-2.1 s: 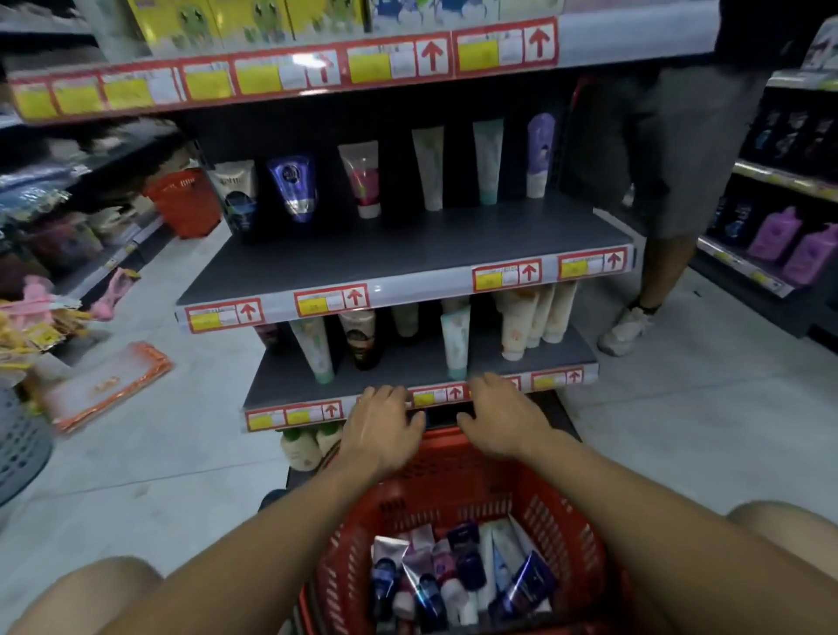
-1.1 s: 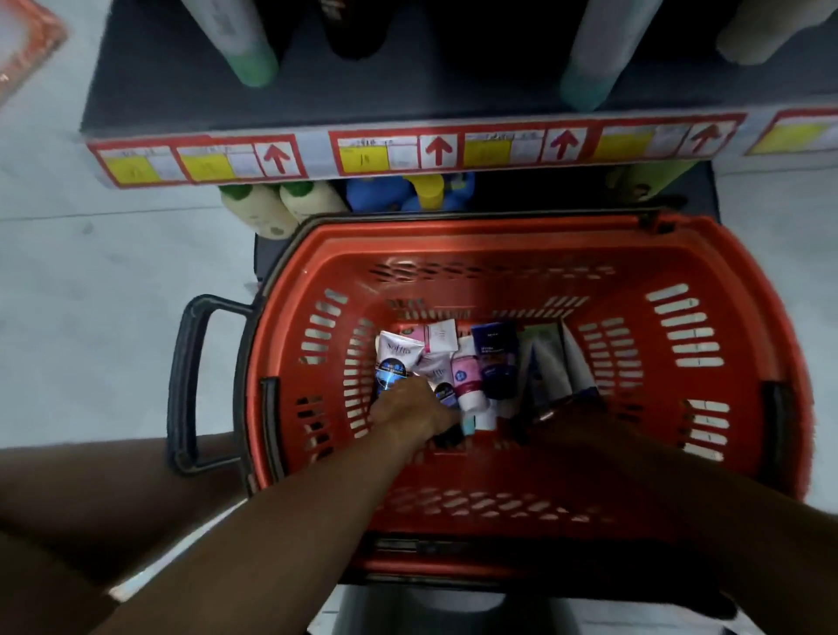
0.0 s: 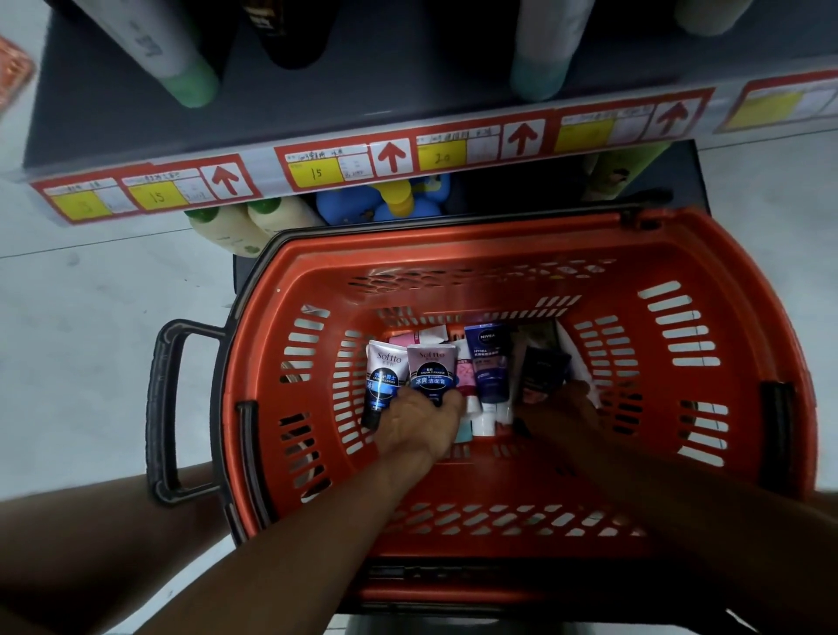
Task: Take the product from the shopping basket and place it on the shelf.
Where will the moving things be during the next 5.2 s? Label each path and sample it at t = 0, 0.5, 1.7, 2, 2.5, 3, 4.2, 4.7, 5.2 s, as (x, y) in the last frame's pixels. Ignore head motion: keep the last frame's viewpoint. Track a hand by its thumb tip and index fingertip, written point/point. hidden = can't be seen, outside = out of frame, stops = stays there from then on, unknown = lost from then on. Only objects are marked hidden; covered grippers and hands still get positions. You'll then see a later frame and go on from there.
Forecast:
silver and black Softto tube: (432, 373) (427, 363) (166, 416) hidden hidden hidden hidden hidden hidden
blue Nivea Men tube: (541, 376) (539, 365) (507, 365) hidden hidden hidden hidden hidden hidden
left hand: (451, 386)/(412, 398) (452, 391)/(414, 385) (313, 449)/(256, 390) (26, 516)/outside unknown
right hand: (510, 405)/(576, 384) (534, 388)/(552, 394) (439, 467)/(538, 359) unknown

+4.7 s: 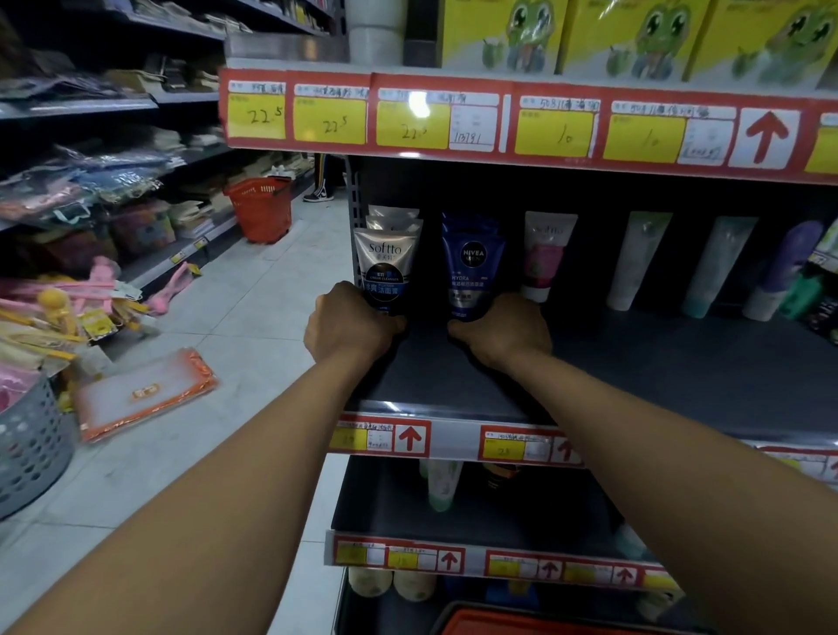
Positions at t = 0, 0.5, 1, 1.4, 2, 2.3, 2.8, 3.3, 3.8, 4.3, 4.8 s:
left hand: (409, 316)/(367, 308) (407, 312)/(368, 319) (407, 309)/(367, 314) (415, 323)/(351, 314) (470, 396)/(438, 376) (552, 480)/(516, 427) (627, 631)/(588, 565) outside outside outside outside
right hand: (447, 325)/(472, 319) (450, 325)/(475, 331) (450, 324)/(477, 328) (450, 340)/(479, 317) (527, 411)/(539, 351) (619, 490)/(616, 424) (710, 624)/(698, 557) outside outside outside outside

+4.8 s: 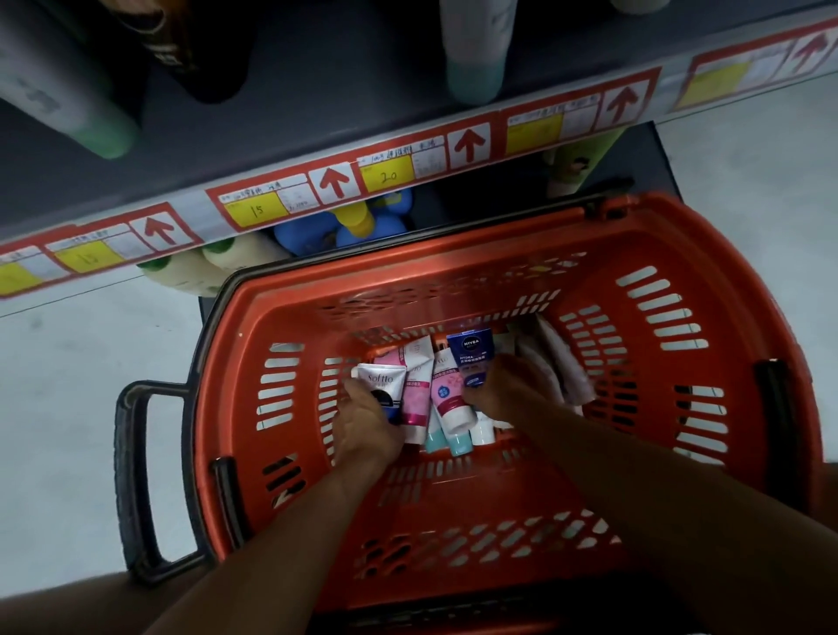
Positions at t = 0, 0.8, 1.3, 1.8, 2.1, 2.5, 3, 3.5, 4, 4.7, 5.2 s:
silver and black Softto tube: (381, 390) (385, 384) (335, 397) (190, 453) hidden hidden hidden hidden hidden hidden hidden
blue Nivea Men tube: (473, 356) (483, 349) (496, 338) (458, 314) (199, 208) hidden hidden hidden hidden hidden hidden
left hand: (410, 426)/(361, 388) (415, 428)/(365, 391) (382, 437)/(307, 395) (299, 479)/(173, 421) outside unknown
right hand: (461, 390)/(482, 376) (484, 405)/(513, 375) (474, 415)/(527, 383) (424, 435)/(500, 368) (193, 453)/(335, 319) unknown

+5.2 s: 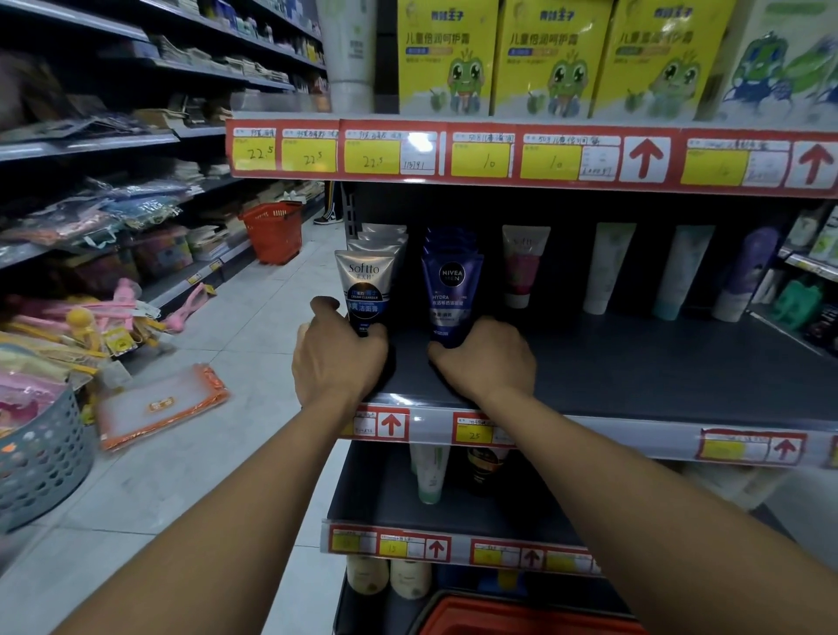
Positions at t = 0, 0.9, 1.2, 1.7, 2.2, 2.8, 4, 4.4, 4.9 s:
left hand: (372, 318)/(330, 304) (437, 390)/(430, 372) (496, 417)/(483, 391) (607, 465)/(591, 442) (622, 558)/(607, 524) outside/(532, 626) outside outside outside
right hand: (433, 341)/(468, 341) (551, 402)/(561, 394) (636, 434)/(643, 423) (782, 508)/(783, 494) (784, 588)/(789, 580) outside outside outside outside

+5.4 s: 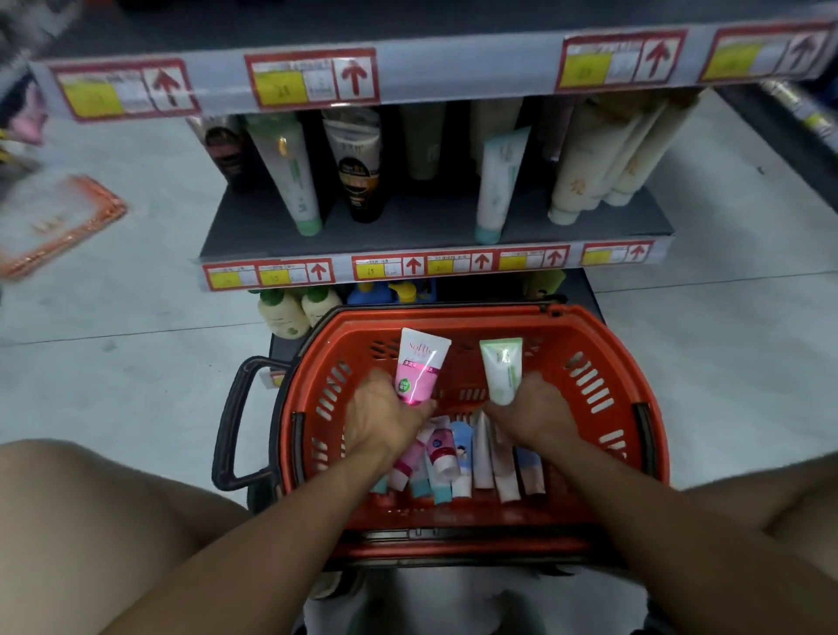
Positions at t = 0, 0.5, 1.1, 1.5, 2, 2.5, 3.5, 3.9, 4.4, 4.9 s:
pink and white Softto tube: (419, 367) (414, 304) (409, 203) (391, 52) outside outside outside outside outside outside
pale green and white tube: (501, 371) (513, 320) (522, 236) (510, 94) outside outside outside stops
left hand: (436, 401)/(393, 389) (440, 348)/(386, 336) (443, 255)/(365, 234) (440, 90)/(343, 67) outside outside outside outside outside outside
right hand: (480, 400)/(522, 386) (483, 351)/(527, 334) (489, 275)/(545, 257) (470, 117)/(539, 90) outside outside outside outside outside outside

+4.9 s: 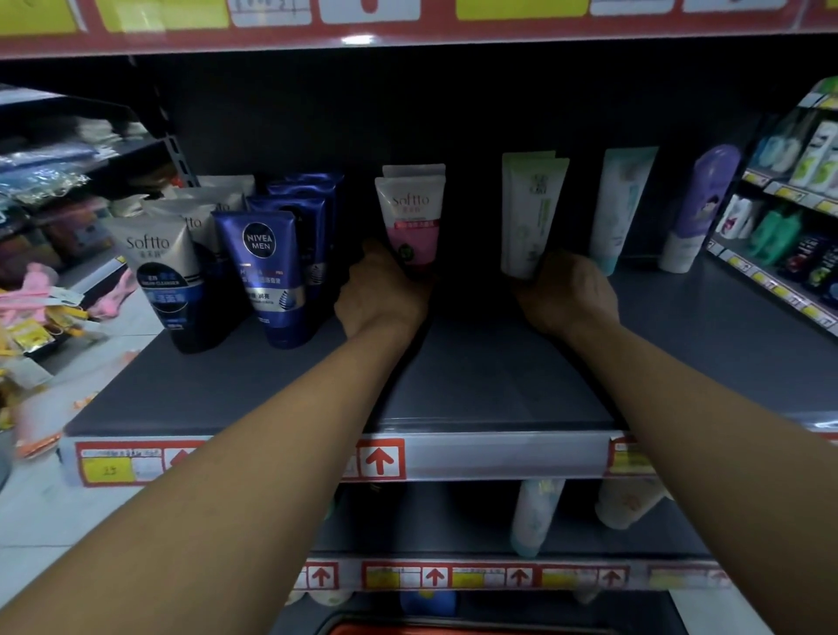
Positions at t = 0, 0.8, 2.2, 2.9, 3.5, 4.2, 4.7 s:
pale green and white tube: (532, 216) (520, 233) (520, 233) (520, 233) hidden hidden hidden
left hand: (442, 265)/(385, 250) (449, 311)/(392, 269) (414, 621)/(417, 578) outside outside outside outside
right hand: (503, 272)/(536, 273) (511, 291)/(544, 283) outside/(675, 626) outside outside outside outside

